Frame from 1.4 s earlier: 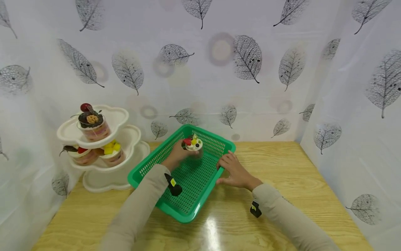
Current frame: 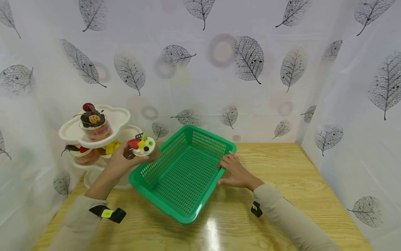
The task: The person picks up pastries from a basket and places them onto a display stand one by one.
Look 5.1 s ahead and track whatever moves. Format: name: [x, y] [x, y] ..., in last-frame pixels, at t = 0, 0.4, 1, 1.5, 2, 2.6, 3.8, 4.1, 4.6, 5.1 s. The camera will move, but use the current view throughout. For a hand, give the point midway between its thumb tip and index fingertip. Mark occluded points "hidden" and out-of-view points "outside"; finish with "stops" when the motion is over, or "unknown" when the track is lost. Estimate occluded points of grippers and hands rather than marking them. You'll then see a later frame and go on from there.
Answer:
white cream cup cake with strawberry and mixed fruit: [144, 149] [118, 161] [95, 181] [89, 186] [90, 185] [95, 179] stops
left hand: [143, 149] [115, 163] [93, 182] [88, 188] [88, 186] [95, 178] [96, 174] [94, 174] [96, 174] [97, 178]

